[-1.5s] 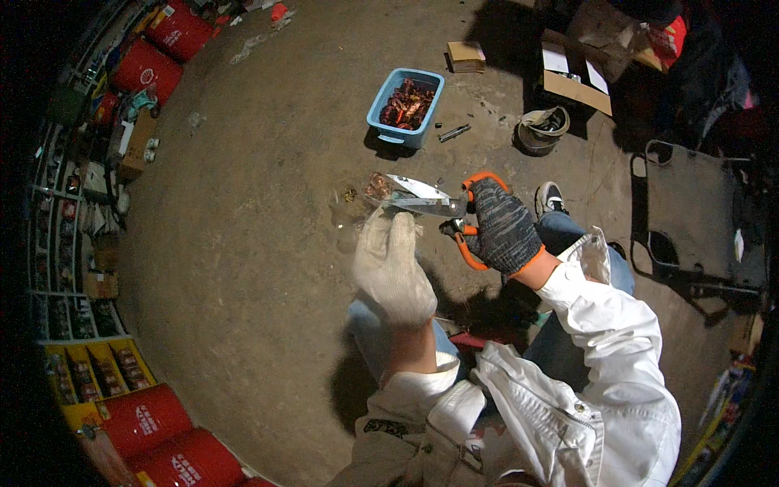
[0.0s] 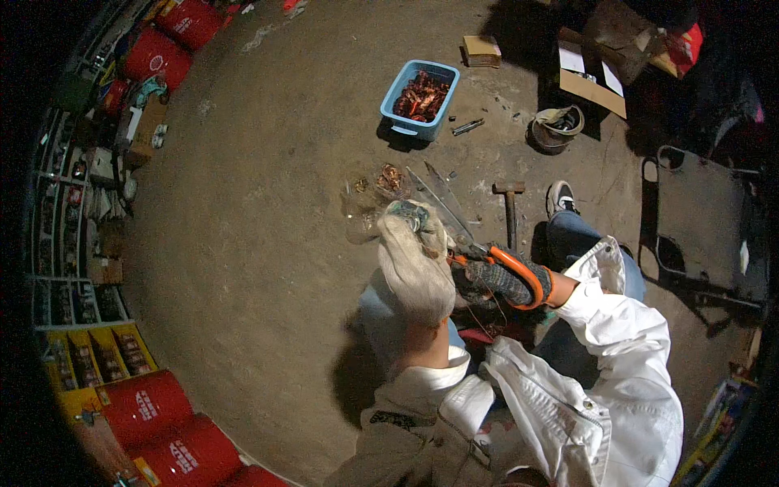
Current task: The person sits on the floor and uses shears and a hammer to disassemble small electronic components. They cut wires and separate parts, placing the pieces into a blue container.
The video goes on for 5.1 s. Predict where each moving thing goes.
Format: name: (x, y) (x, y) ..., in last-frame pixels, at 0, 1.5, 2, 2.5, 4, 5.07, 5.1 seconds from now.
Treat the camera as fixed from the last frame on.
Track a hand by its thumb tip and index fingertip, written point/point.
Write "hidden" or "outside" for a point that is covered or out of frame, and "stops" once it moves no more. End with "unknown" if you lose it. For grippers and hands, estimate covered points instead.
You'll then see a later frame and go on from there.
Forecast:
orange-handled shears: (475, 247) (437, 165) (521, 184) (564, 189) (526, 251) stops
small electronic component with green circuit board: (408, 215) (458, 208) (478, 220) (501, 226) (475, 204) stops
left hand: (383, 221)/(408, 213) (401, 218)/(439, 207) (443, 212)/(470, 197) (483, 227)/(508, 206) (468, 209)/(467, 181) (471, 223)/(464, 199) (465, 216)/(469, 201)
right hand: (487, 299)/(460, 277) (447, 190)/(439, 171) (487, 230)/(504, 220) (529, 216)/(522, 214) (498, 246)/(487, 228) (503, 241)/(496, 228) (503, 241)/(496, 227)

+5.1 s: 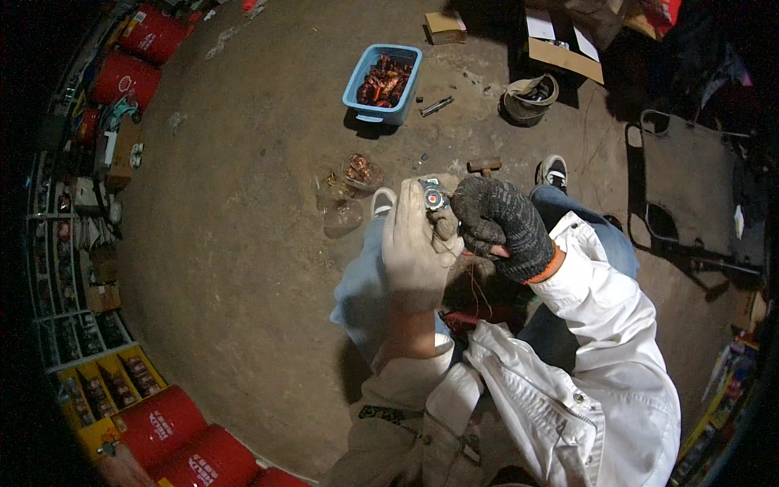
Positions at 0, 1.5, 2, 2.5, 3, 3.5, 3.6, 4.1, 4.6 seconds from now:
small electronic component with green circuit board: (433, 196) (432, 192) (448, 191) (423, 186) (427, 186) (445, 175) (448, 174) (439, 189) (440, 189)
left hand: (420, 206)/(427, 188) (401, 188)/(423, 176) (426, 192)/(443, 176) (405, 196)/(422, 170) (395, 189)/(414, 177) (430, 191)/(425, 167) (439, 198)/(430, 169) (459, 202)/(439, 161) (427, 206)/(421, 178)
right hand: (466, 228)/(458, 214) (472, 202)/(479, 184) (458, 203)/(474, 189) (456, 220)/(462, 187) (448, 231)/(442, 215) (474, 212)/(463, 188) (476, 216)/(467, 191) (471, 207)/(461, 193) (470, 211)/(461, 201)

